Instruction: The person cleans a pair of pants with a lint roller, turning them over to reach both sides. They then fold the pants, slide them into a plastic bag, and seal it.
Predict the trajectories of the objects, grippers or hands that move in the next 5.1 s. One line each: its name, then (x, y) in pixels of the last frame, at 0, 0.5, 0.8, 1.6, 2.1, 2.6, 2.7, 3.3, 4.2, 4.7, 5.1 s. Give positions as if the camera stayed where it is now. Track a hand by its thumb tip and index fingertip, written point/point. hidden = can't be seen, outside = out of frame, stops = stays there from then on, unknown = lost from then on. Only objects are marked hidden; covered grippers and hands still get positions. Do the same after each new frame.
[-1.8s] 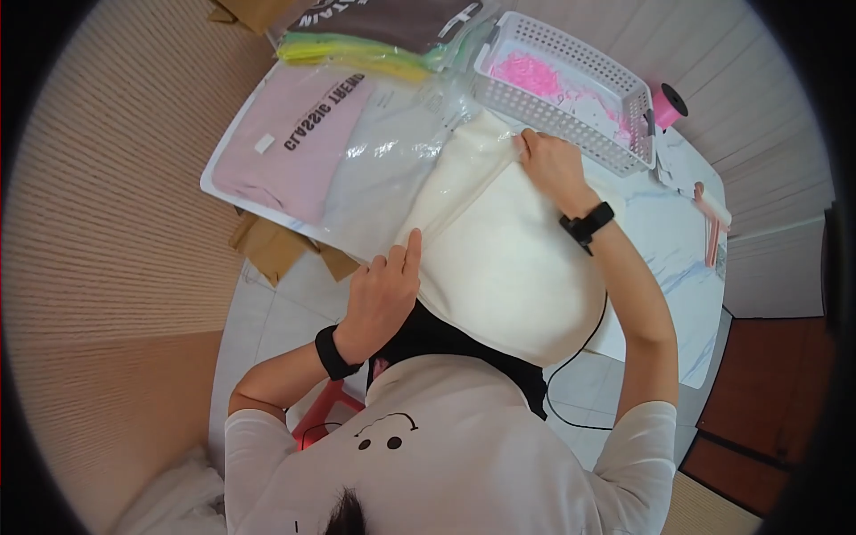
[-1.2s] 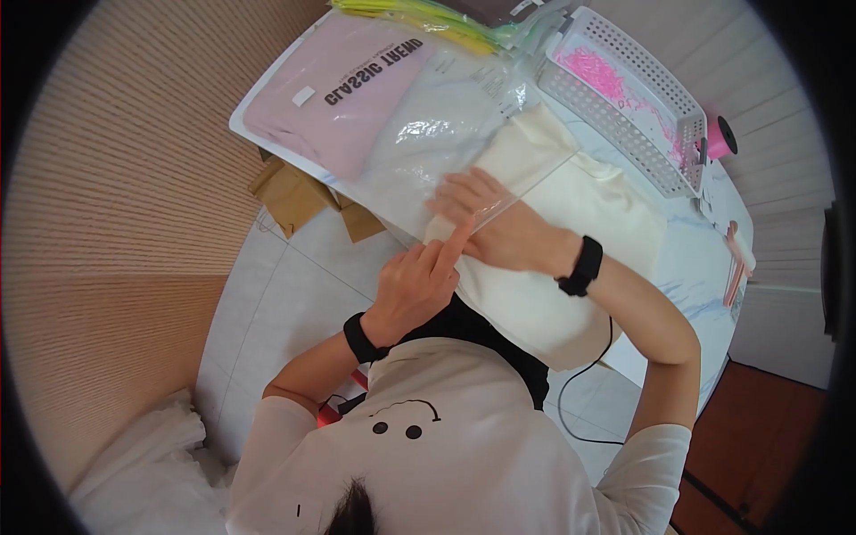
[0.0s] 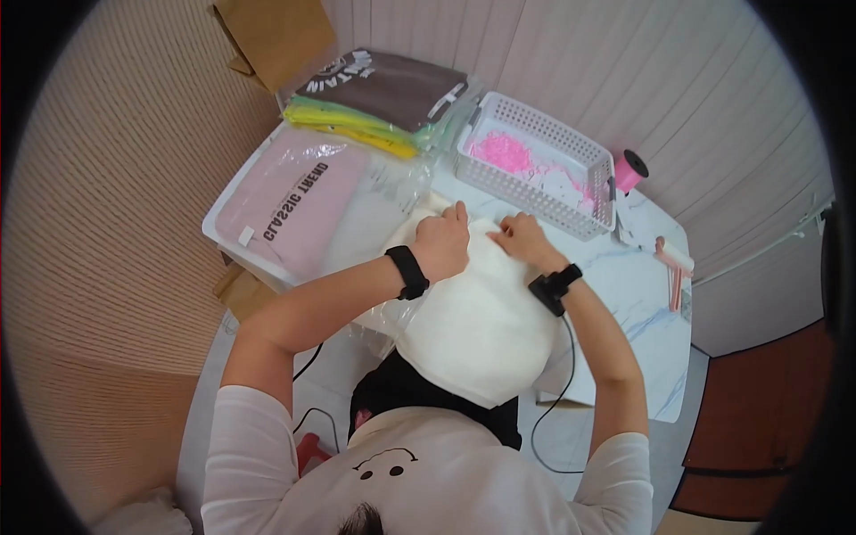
folded cream pants: (468, 297) (465, 302) (461, 297) (454, 294) (459, 294) (454, 302) (453, 304) (442, 327) (457, 324) (461, 314) (438, 296)
clear Classic Trend plastic bag: (358, 227) (373, 213) (364, 226) (374, 229) (374, 234) (371, 226) (370, 225) (390, 243) (396, 250) (378, 233) (360, 218)
left hand: (460, 249)/(455, 210) (463, 274)/(478, 232) (410, 330)/(414, 286) (374, 333)/(391, 332) (376, 355)/(382, 374) (429, 326)/(433, 283) (417, 324)/(419, 283) (375, 346)/(380, 339) (407, 355)/(407, 376) (429, 311)/(434, 265) (464, 304)/(484, 264)
right hand: (491, 236)/(504, 230) (471, 227)/(483, 213) (470, 215)/(478, 211) (455, 378)/(437, 345) (480, 336)/(480, 314) (469, 223)/(471, 215) (472, 220)/(476, 218) (499, 275)/(489, 287) (457, 303)/(446, 278) (420, 279)/(426, 264) (379, 260)/(392, 246)

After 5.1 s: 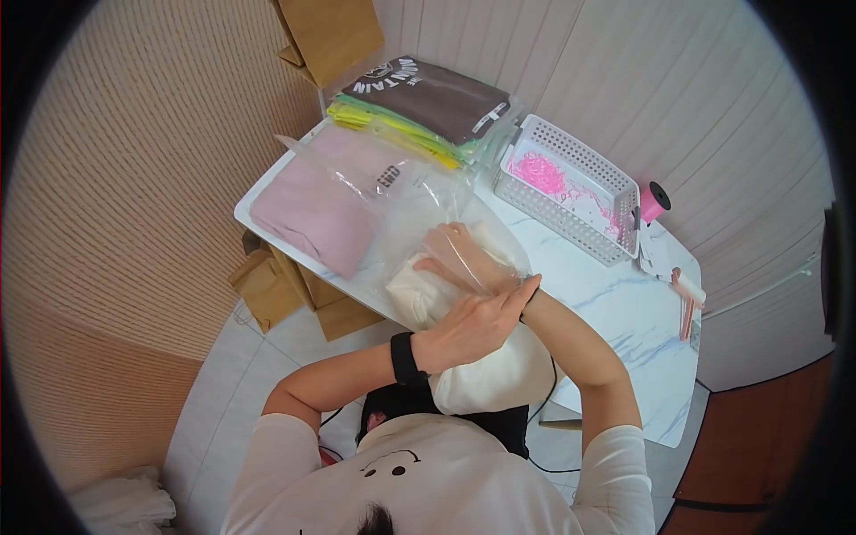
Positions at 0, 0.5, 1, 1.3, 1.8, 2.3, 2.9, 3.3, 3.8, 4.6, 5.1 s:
folded cream pants: (475, 305) (456, 298) (452, 299) (459, 308) (459, 312) (459, 299) (458, 298) (455, 322) (459, 249) (503, 196) (489, 250)
clear Classic Trend plastic bag: (417, 221) (415, 204) (391, 239) (399, 223) (400, 224) (437, 223) (433, 223) (437, 240) (456, 158) (463, 130) (451, 186)
left hand: (506, 312)/(531, 276) (390, 290)/(396, 255) (434, 322)/(444, 274) (459, 266)/(468, 222) (509, 261)/(523, 246) (417, 300)/(430, 271) (403, 321)/(361, 305) (401, 334)/(362, 303) (359, 168)/(387, 177) (391, 146)/(405, 167) (389, 208)/(389, 214)
right hand: (422, 264)/(434, 252) (434, 226)/(449, 223) (419, 226)/(428, 219) (439, 243)/(439, 223) (416, 244)/(410, 231) (478, 298)/(475, 272) (525, 263)/(525, 262) (523, 299)/(507, 298) (573, 204)/(550, 216) (627, 144)/(602, 129) (589, 209)/(567, 210)

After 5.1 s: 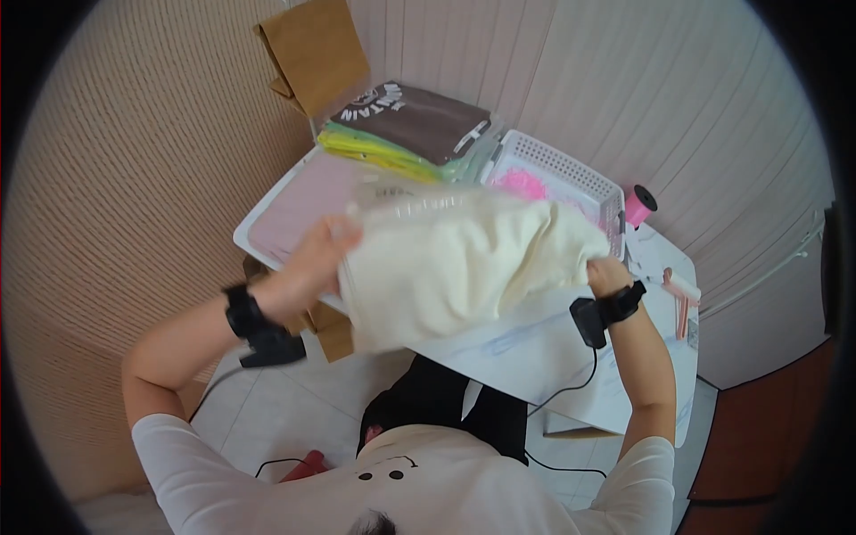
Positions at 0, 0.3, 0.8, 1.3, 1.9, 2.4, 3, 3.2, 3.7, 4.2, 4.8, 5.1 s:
folded cream pants: (461, 261) (467, 324) (484, 324) (484, 320) (424, 365) (357, 476) (338, 433) (325, 426) (313, 400) (228, 318) (408, 286) (431, 296)
clear Classic Trend plastic bag: (421, 203) (441, 264) (460, 274) (463, 271) (414, 299) (328, 424) (323, 418) (322, 415) (313, 401) (222, 289) (429, 292) (451, 308)
left hand: (364, 226)/(367, 232) (412, 345)/(406, 342) (437, 348)/(435, 325) (442, 351)/(467, 334) (348, 383)/(347, 362) (285, 479)/(290, 466) (283, 448)/(288, 439) (284, 442)/(286, 428) (258, 425)/(266, 414) (89, 250)/(104, 224) (436, 402)/(465, 369) (463, 413)/(485, 374)
right hand: (560, 215)/(538, 218) (554, 295)/(538, 297) (578, 326)/(575, 318) (551, 298)/(559, 296) (497, 362)/(477, 362) (396, 427)/(390, 435) (375, 393)/(388, 404) (365, 392)/(379, 404) (370, 379)/(385, 393) (355, 160)/(370, 195) (559, 273)/(549, 291) (554, 332)/(555, 353)

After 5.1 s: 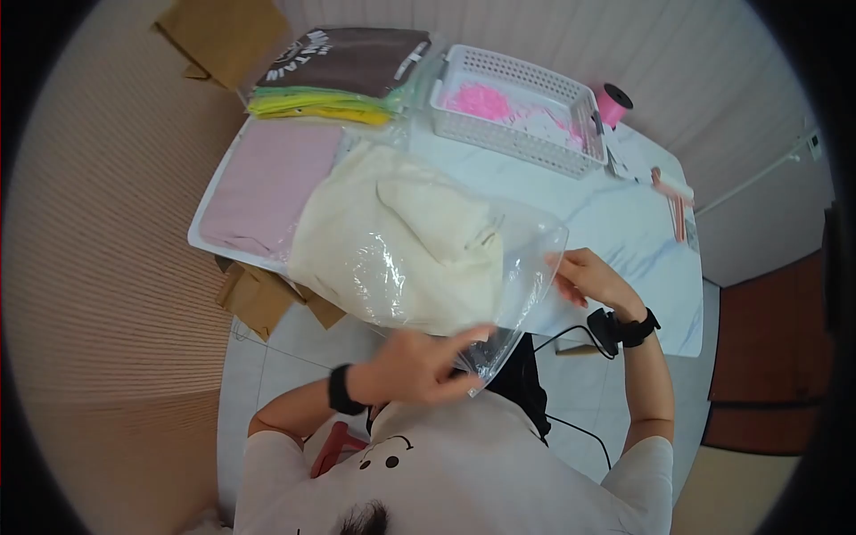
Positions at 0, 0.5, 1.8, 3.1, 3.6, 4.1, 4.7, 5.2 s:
folded cream pants: (399, 243) (405, 241) (425, 212) (420, 213) (408, 215) (386, 224) (383, 226) (382, 230)
clear Classic Trend plastic bag: (425, 251) (425, 250) (434, 213) (429, 216) (421, 217) (399, 227) (403, 229) (396, 231)
left hand: (465, 371)/(480, 321) (332, 206)/(309, 180) (342, 139)/(340, 140) (483, 312)/(497, 294) (340, 259)/(322, 237) (306, 260)/(275, 240) (318, 238)/(280, 232) (307, 237)/(279, 225)
right hand: (549, 255)/(554, 277) (462, 220)/(480, 203) (512, 173)/(494, 189) (501, 241)/(492, 210) (436, 265)/(401, 241) (410, 281)/(372, 254) (372, 274)/(349, 257) (336, 246)/(310, 228)

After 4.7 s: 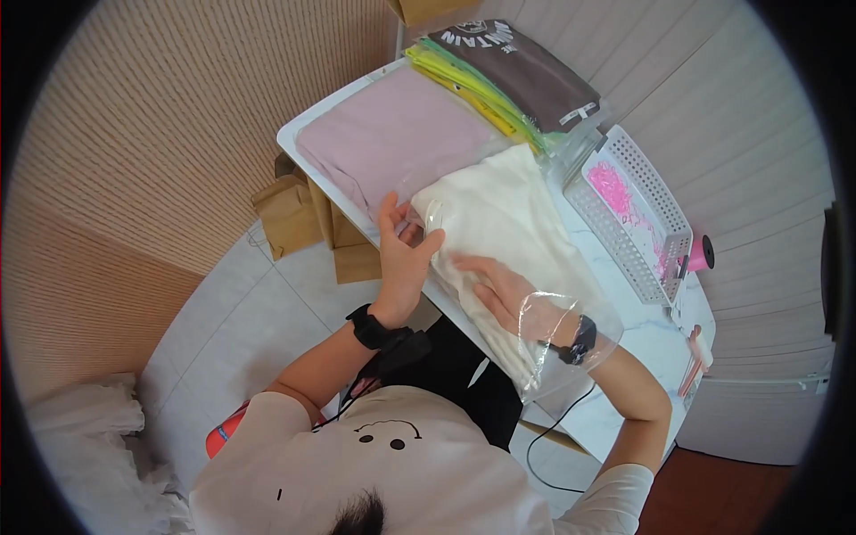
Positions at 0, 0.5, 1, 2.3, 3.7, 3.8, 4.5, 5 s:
folded cream pants: (508, 265) (504, 267) (495, 262) (482, 249) (467, 252) (468, 250) (495, 260) (494, 264)
clear Classic Trend plastic bag: (516, 274) (513, 274) (504, 272) (501, 271) (490, 267) (491, 265) (520, 273) (515, 280)
left hand: (438, 232)/(395, 197) (430, 225)/(402, 192) (381, 241)/(385, 222) (467, 277)/(450, 225) (397, 183)/(350, 145) (399, 185)/(353, 144) (434, 190)/(437, 142) (449, 208)/(445, 173)
right hand: (472, 299)/(459, 270) (451, 251)/(440, 220) (425, 255)/(411, 229) (447, 181)/(458, 153) (460, 193)/(468, 167) (466, 187)/(468, 164) (500, 194)/(507, 167) (493, 205)/(506, 174)

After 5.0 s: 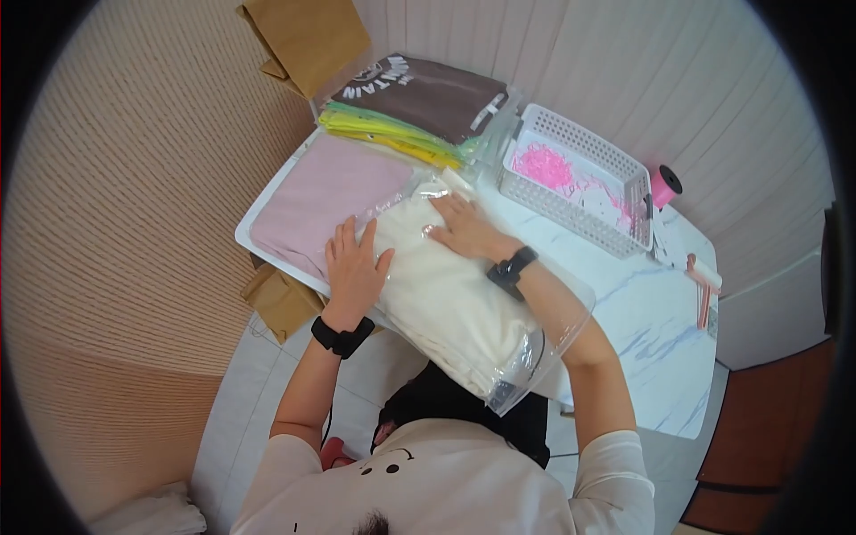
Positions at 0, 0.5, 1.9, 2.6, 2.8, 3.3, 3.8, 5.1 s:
folded cream pants: (452, 284) (460, 297) (467, 297) (461, 295) (477, 268) (530, 170) (502, 323) (519, 319)
clear Classic Trend plastic bag: (471, 292) (475, 310) (484, 305) (480, 301) (496, 276) (555, 182) (513, 327) (526, 321)
left hand: (388, 252)/(372, 223) (441, 354)/(443, 333) (481, 405)/(493, 395) (458, 202)/(450, 186) (457, 160)/(449, 164) (466, 118)/(450, 95) (419, 395)/(418, 390) (425, 373)/(446, 361)
right hand: (430, 232)/(434, 199) (486, 360)/(479, 320) (528, 291)/(531, 263) (540, 287)/(542, 275) (579, 283)/(578, 259) (675, 250)/(665, 244) (615, 365)/(596, 372) (599, 379)/(599, 373)

